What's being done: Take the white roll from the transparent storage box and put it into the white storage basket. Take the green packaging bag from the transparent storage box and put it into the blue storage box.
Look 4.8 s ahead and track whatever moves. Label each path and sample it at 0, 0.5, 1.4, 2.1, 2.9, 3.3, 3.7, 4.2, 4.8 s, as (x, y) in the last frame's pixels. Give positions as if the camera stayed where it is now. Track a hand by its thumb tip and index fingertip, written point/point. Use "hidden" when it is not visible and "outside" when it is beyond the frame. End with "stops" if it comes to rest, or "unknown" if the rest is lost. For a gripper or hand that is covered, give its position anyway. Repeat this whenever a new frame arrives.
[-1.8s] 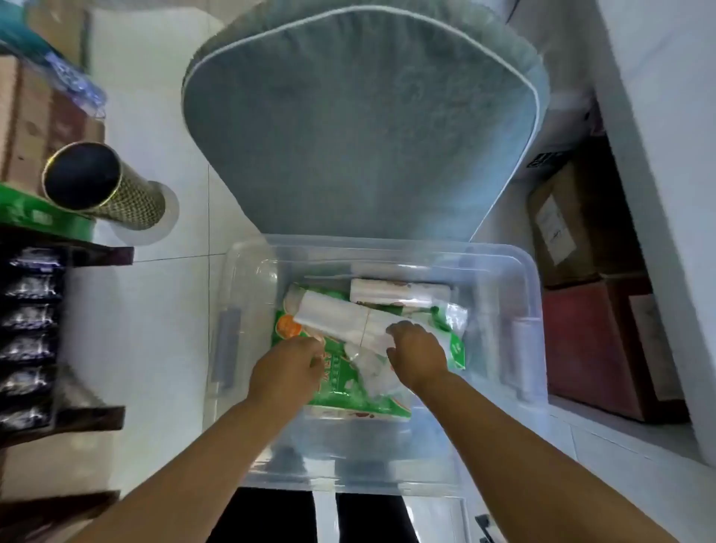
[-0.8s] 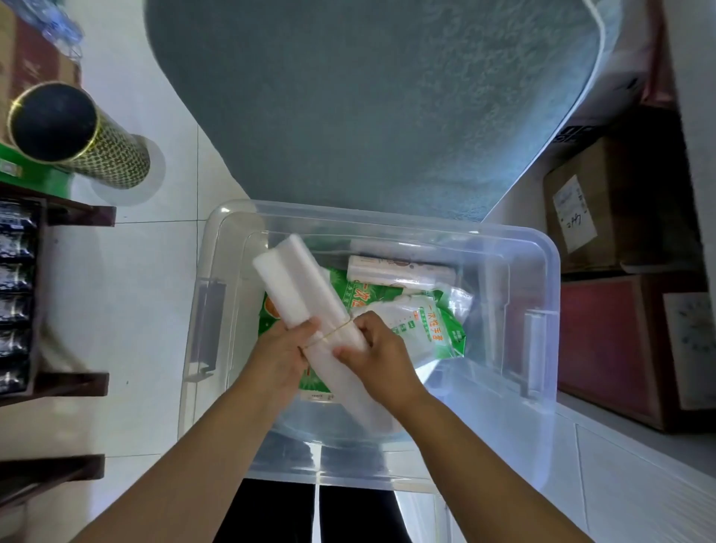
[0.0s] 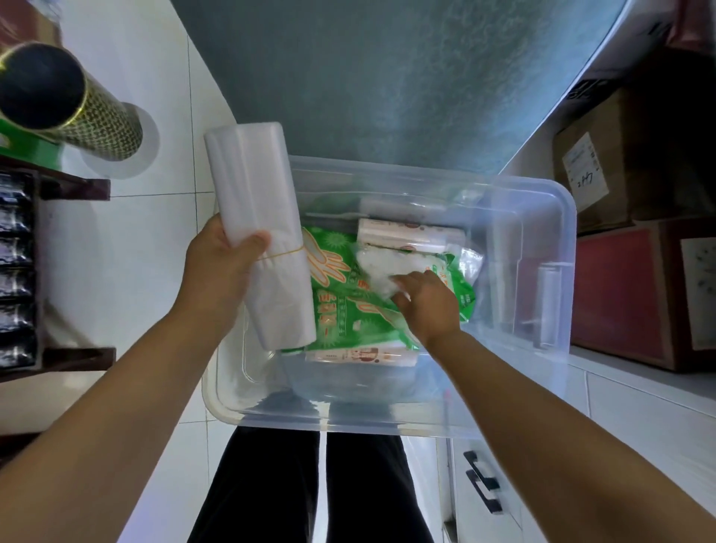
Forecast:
large white bag bundle with rubber band: (264, 240) (364, 237) hidden outside outside stops
green glove packet with white back: (416, 282) hidden hidden hidden (405, 288) (405, 288) (405, 288) (372, 288) (368, 280)
left hand: (264, 232)/(257, 213) (364, 211)/(360, 184) unknown
right hand: (395, 291)/(391, 276) (421, 266)/(412, 252) unknown

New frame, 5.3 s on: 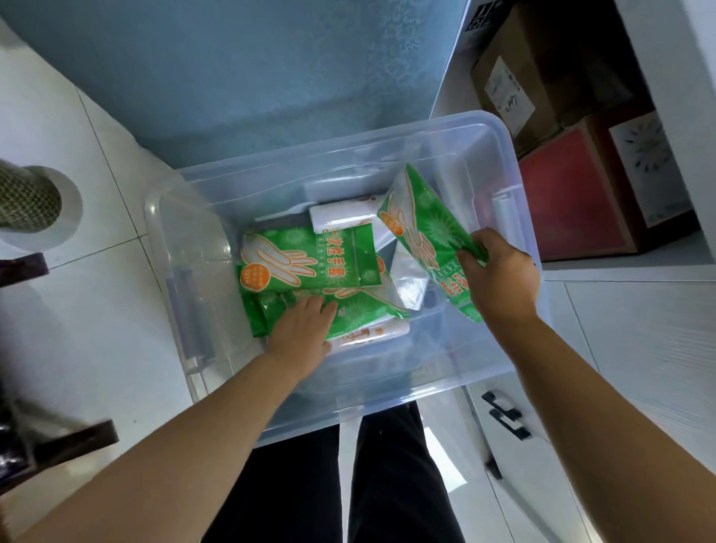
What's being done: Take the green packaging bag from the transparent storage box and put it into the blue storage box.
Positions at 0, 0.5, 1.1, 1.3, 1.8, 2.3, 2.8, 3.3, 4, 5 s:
green glove packet with white back: (434, 241) (442, 231) outside outside outside hidden outside outside outside outside
green glove packet: (336, 310) (347, 255) outside outside hidden hidden hidden hidden hidden outside
left hand: (329, 335)/(332, 294) (331, 263)/(339, 267) outside unknown
right hand: (462, 251)/(470, 247) (487, 268)/(494, 266) unknown

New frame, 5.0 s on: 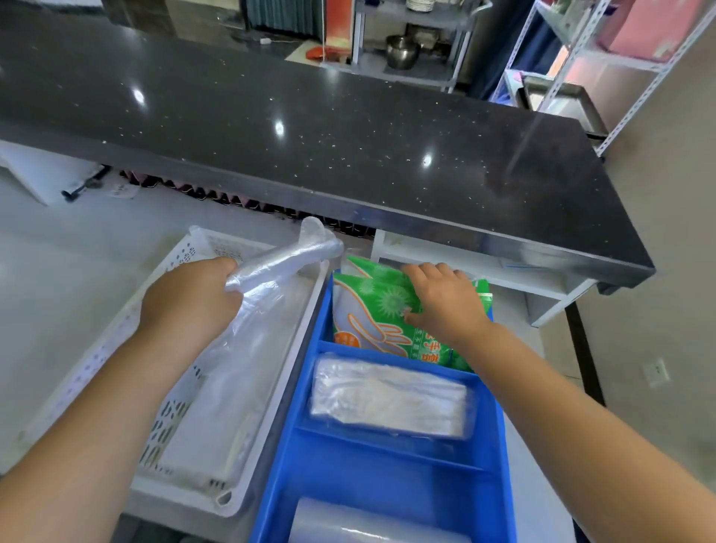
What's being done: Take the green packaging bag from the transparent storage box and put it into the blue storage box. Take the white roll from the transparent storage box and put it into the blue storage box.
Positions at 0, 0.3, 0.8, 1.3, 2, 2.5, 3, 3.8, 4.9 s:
green glove packet with white back: (408, 293) (408, 289) (410, 282) (413, 274) stops
loose clear plastic gloves: (274, 274) (279, 270) (350, 268) (431, 297) (386, 336) (400, 343) (406, 345) (270, 469) (270, 469)
left hand: (225, 283)/(225, 288) (231, 280)/(226, 288) (298, 278)/(295, 279) (386, 306)/(393, 299) (324, 328)/(332, 322) (348, 333)/(366, 334) (360, 346)/(357, 349) outside outside
right hand: (404, 316)/(407, 270) (398, 293)/(406, 264) (448, 282)/(449, 252) (481, 318)/(513, 284) (436, 354)/(441, 355) (446, 356)/(446, 329) (445, 345)/(442, 340) (79, 482)/(65, 487) outside

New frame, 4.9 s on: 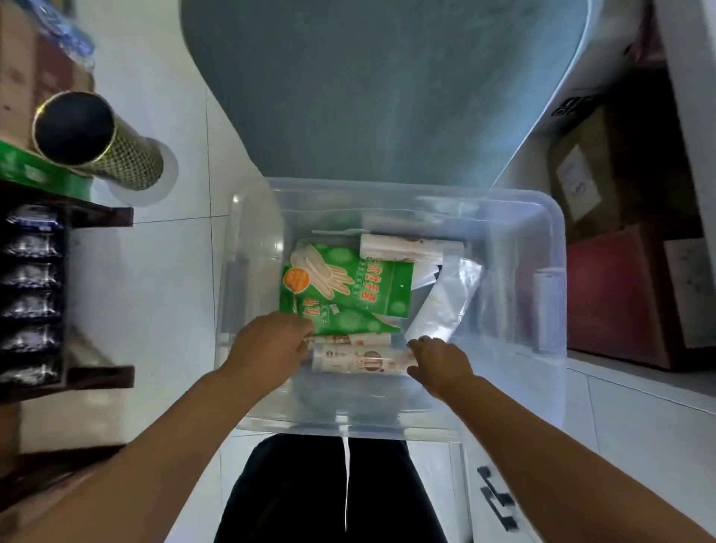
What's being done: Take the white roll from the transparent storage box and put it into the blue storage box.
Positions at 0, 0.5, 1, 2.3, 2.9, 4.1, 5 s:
white roll with cartoon label: (360, 360) (374, 359) (326, 285) (370, 368) hidden hidden hidden
white roll with cartoon label: (352, 340) (352, 340) (352, 340) (450, 434) hidden outside outside
left hand: (305, 338)/(310, 336) (338, 355)/(341, 330) (295, 323)/(288, 283) (347, 393)/(327, 320) unknown
right hand: (410, 365)/(412, 348) (402, 370)/(405, 344) (401, 359)/(403, 344) (521, 449)/(532, 431) unknown

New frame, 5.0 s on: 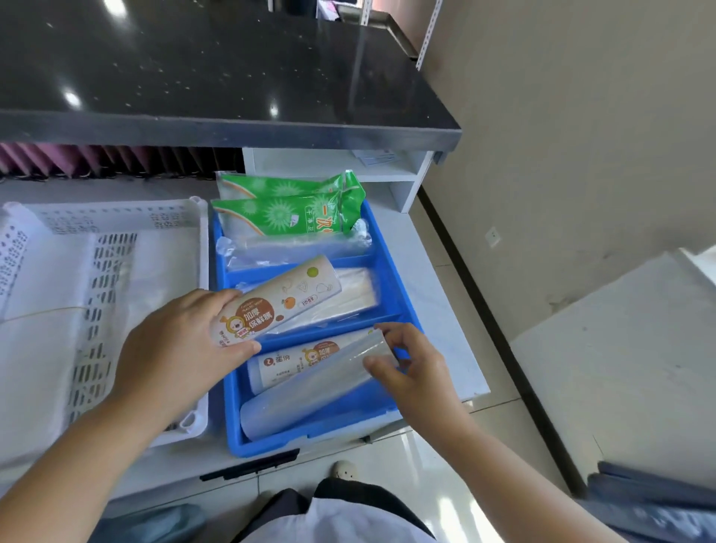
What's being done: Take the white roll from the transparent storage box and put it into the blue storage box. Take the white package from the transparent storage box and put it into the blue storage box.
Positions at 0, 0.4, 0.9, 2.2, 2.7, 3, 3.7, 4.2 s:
white roll with cartoon label: (274, 302) (317, 337) (357, 378) (365, 414) (365, 414) hidden hidden hidden
translucent plastic roll: (319, 386) (425, 341) (476, 351) (353, 370) (330, 386) (359, 389) hidden hidden
left hand: (255, 345)/(240, 297) (294, 380)/(288, 327) (341, 410)/(331, 360) (297, 393)/(314, 340) (289, 415)/(299, 362) outside/(102, 528) outside outside
right hand: (364, 360)/(380, 356) (495, 294)/(494, 313) (537, 299)/(534, 323) (396, 343)/(403, 356) (384, 361)/(381, 363) (284, 439)/(266, 455) outside outside

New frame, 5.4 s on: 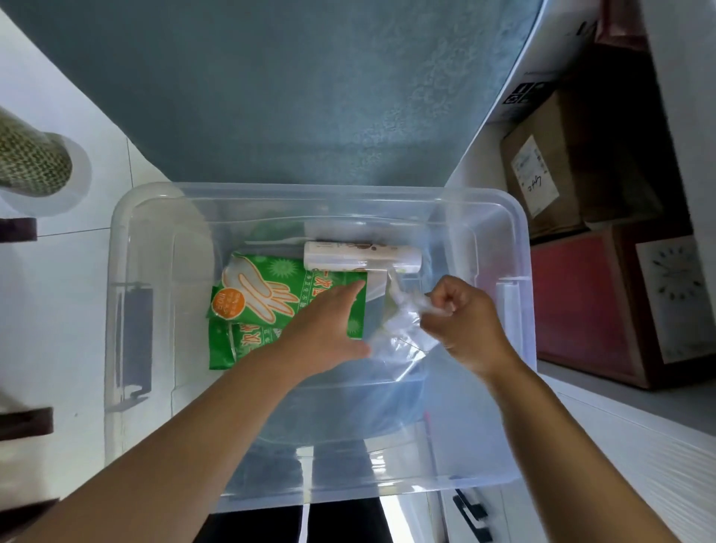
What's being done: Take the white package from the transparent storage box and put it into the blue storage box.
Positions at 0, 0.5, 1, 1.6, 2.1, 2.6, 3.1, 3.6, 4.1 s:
small white folded bag bundle: (405, 327) (328, 296) (218, 267) (216, 255) (223, 250) (216, 253) (195, 328) hidden hidden
small white folded bag bundle: hidden hidden hidden (246, 360) (258, 350) (253, 359) hidden hidden hidden
stack of green glove packets: (285, 302) (285, 302) (297, 313) (369, 359) (370, 362) (370, 362) (370, 362) (370, 362) hidden
left hand: (371, 348)/(362, 278) (331, 295)/(321, 277) (206, 274)/(194, 262) (202, 260)/(190, 242) (210, 257)/(199, 242) (203, 256)/(191, 234) (172, 302)/(197, 290) unknown
right hand: (426, 320)/(442, 316) (378, 271)/(396, 247) (315, 316)/(352, 325) (408, 391)/(434, 357) (286, 328)/(277, 310) (309, 342)/(303, 331) (373, 382)/(354, 371) unknown

